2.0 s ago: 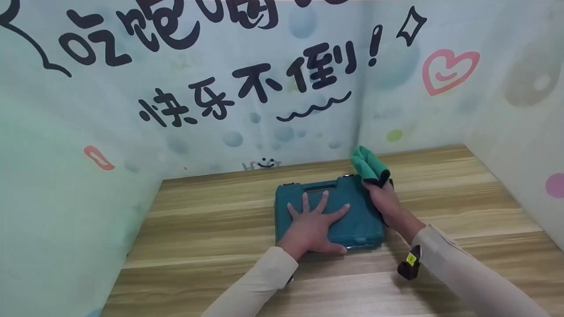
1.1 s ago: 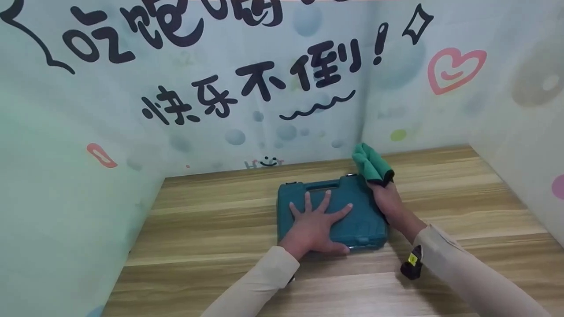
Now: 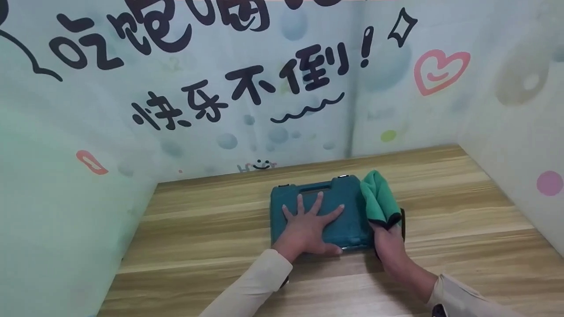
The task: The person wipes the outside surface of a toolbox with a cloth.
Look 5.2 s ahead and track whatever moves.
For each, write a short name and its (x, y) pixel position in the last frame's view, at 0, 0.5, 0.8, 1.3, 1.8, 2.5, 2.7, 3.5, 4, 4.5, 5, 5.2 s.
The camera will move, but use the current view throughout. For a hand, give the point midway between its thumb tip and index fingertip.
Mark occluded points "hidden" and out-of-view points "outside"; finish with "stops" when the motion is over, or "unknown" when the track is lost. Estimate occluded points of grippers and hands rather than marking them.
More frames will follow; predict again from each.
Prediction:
green cloth with black trim: (381, 201) (383, 204) (383, 204) (380, 198) (373, 182) (364, 167) (364, 167) (377, 173) (391, 173) (396, 171) stops
right hand: (377, 204) (377, 208) (378, 206) (377, 203) (369, 186) (360, 171) (359, 170) (376, 168) (388, 166) (393, 164) stops

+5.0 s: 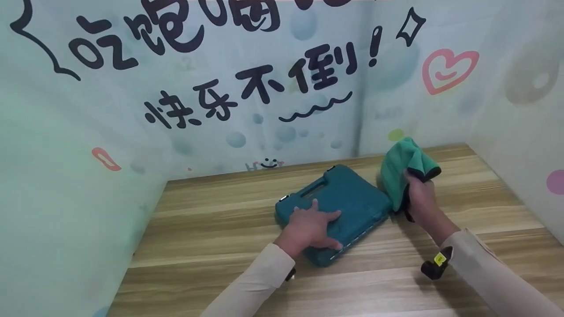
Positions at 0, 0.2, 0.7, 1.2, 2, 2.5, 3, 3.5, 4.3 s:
green cloth with black trim: (406, 169) (407, 169) (409, 168) (408, 170) (386, 172) (367, 164) (370, 168) (376, 185) (384, 209)
left hand: (338, 222) (330, 229) (339, 234) (361, 231) (358, 230) stops
right hand: (404, 164) (404, 164) (405, 162) (405, 165) (383, 167) (363, 164) (364, 170) (370, 189) (377, 207)

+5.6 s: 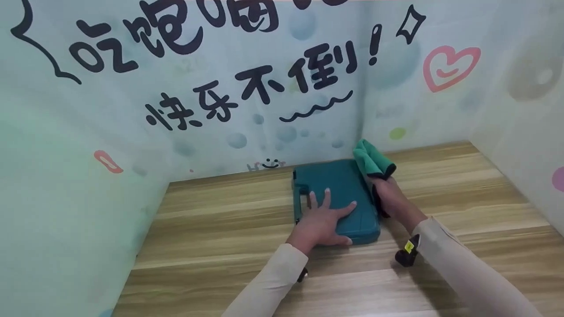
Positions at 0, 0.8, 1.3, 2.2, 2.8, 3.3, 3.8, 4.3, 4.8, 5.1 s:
green cloth with black trim: (374, 163) (367, 156) (374, 164) (381, 188) (388, 200) (382, 187) (374, 171) (371, 162) (375, 162) (380, 166)
right hand: (368, 166) (363, 161) (367, 173) (374, 195) (380, 205) (376, 192) (367, 178) (366, 167) (368, 166) (376, 167)

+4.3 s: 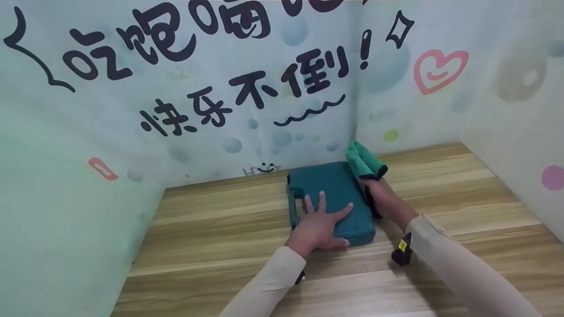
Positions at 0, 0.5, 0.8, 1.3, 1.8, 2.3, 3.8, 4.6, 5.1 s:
teal plastic toolbox: (330, 204) (330, 204) (330, 204) (329, 205) (329, 208) (327, 216) (324, 224) (326, 222) (328, 220)
green cloth with black trim: (365, 164) (368, 164) (374, 168) (388, 176) (396, 175) (392, 174) (394, 177) (381, 176) (382, 177)
right hand: (360, 169) (362, 168) (370, 169) (383, 172) (390, 171) (387, 170) (390, 173) (378, 175) (379, 175)

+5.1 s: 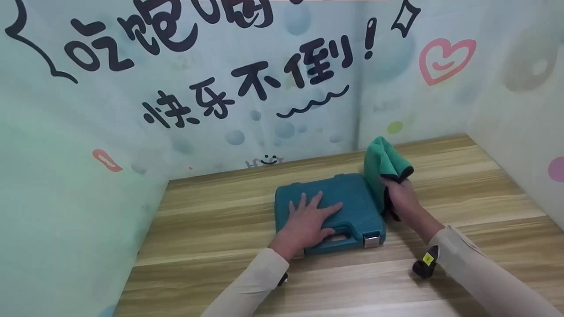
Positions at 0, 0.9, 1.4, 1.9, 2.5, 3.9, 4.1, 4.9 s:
green cloth with black trim: (385, 169) (386, 165) (376, 158) (378, 167) (390, 191) (373, 162) (370, 160) (381, 169)
right hand: (382, 167) (384, 162) (372, 159) (372, 172) (382, 194) (370, 163) (367, 161) (375, 174)

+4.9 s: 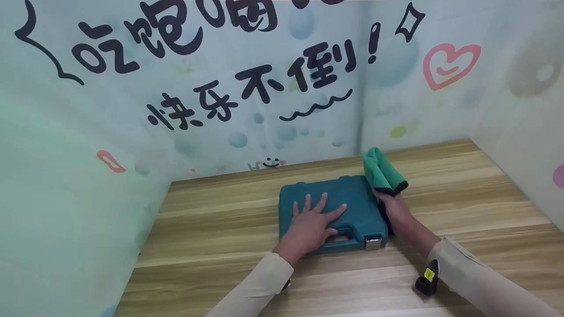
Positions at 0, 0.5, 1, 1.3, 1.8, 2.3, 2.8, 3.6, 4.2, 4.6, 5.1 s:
teal plastic toolbox: (332, 215) (332, 215) (332, 215) (332, 215) hidden hidden hidden (333, 202) stops
green cloth with black trim: (383, 173) (392, 192) (392, 192) (388, 182) (380, 168) (378, 159) (376, 156) (388, 176) (393, 192) (389, 183) (387, 171)
right hand: (377, 178) (385, 198) (387, 196) (382, 184) (374, 173) (372, 161) (371, 159) (381, 182) (387, 191) (384, 186) (381, 175)

